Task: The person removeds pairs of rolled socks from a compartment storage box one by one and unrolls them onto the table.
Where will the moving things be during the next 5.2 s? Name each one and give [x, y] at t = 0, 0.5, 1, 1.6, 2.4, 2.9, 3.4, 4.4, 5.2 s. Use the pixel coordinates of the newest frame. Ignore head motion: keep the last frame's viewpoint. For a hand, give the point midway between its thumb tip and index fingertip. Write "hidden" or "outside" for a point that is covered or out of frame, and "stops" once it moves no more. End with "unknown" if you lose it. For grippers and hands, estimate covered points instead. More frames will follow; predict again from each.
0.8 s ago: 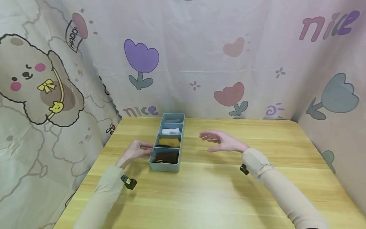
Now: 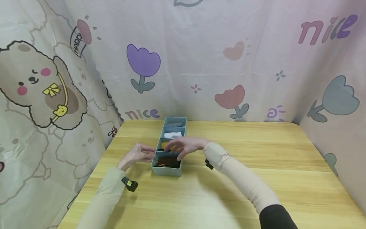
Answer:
brown sock with orange trim: [168, 162] [166, 163] [166, 163] [166, 163] [186, 152] [206, 154] [215, 157] [215, 155] [216, 164]
left hand: [151, 155] [151, 156] [151, 155] [151, 155] [150, 155] [168, 147] [204, 156] [205, 155] [208, 161]
right hand: [167, 156] [161, 165] [160, 169] [159, 167] [181, 152] [205, 154] [213, 156] stops

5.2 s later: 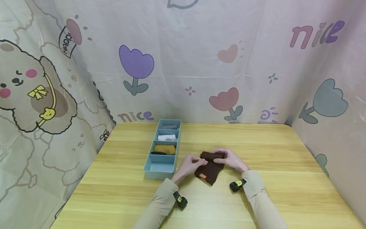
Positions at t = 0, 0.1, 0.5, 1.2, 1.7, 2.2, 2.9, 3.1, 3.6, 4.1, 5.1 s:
right hand: [209, 158] [209, 158] [210, 156] [211, 153] [211, 153] [210, 149] [210, 144] [209, 142] [209, 145] [210, 139] [210, 138]

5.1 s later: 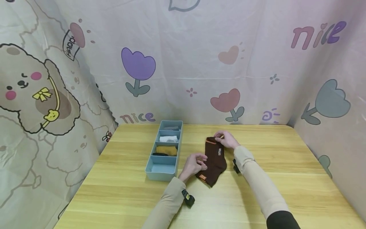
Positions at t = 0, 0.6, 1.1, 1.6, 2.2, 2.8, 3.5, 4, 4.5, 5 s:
brown sock with orange trim: [215, 162] [215, 162] [214, 162] [214, 163] [212, 162] [212, 158] [211, 158] [213, 158] [213, 157] [212, 154]
left hand: [204, 165] [204, 166] [203, 167] [202, 167] [197, 161] [198, 161] [196, 156] [200, 150] [205, 151] [202, 144]
right hand: [212, 139] [212, 138] [211, 137] [206, 141] [214, 144] [221, 147] [225, 154] [227, 157] [227, 158] [226, 164]

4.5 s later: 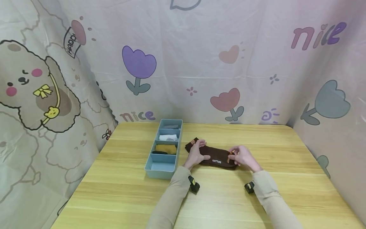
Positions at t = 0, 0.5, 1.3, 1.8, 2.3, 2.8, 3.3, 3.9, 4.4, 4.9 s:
brown sock with orange trim: [213, 156] [211, 152] [208, 147] [206, 144] [206, 142] [216, 139] [226, 139] [233, 134] stops
brown sock with orange trim: hidden hidden hidden hidden [210, 157] [210, 157] [210, 157] [210, 154] [214, 153] [221, 153]
left hand: [205, 150] [201, 144] [200, 143] [199, 140] [198, 138] [206, 134] [212, 135] [213, 143] [218, 143] [224, 146]
right hand: [226, 157] [225, 163] [221, 165] [218, 162] [217, 158] [227, 153] [237, 153] [219, 156] [225, 158] [232, 159]

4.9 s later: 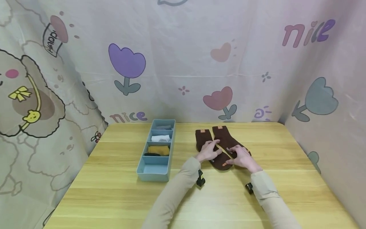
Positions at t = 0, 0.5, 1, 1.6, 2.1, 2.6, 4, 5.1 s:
brown sock with orange trim: [214, 156] [221, 154] [222, 153] [227, 149] stops
left hand: [218, 146] [226, 144] [227, 144] [232, 141] [230, 140] [227, 139] [200, 135] [143, 144]
right hand: [226, 158] [233, 158] [235, 158] [241, 155] [241, 154] [241, 153] [218, 146] [171, 143]

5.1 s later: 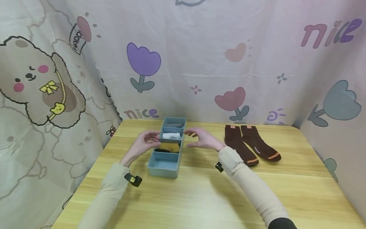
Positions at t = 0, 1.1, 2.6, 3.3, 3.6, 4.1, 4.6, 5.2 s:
blue compartment storage box: [169, 146] [168, 147] [161, 150] stops
rolled mustard yellow socks: [169, 148] [167, 147] [157, 150] [160, 144] [170, 147] [188, 156] [202, 162] [205, 165]
left hand: [155, 139] [151, 149] [142, 153] [143, 153] [141, 151] [174, 155] [194, 159] [194, 163]
right hand: [182, 140] [159, 148] [149, 153] [152, 145] [162, 145] [183, 155] [199, 163] [202, 163]

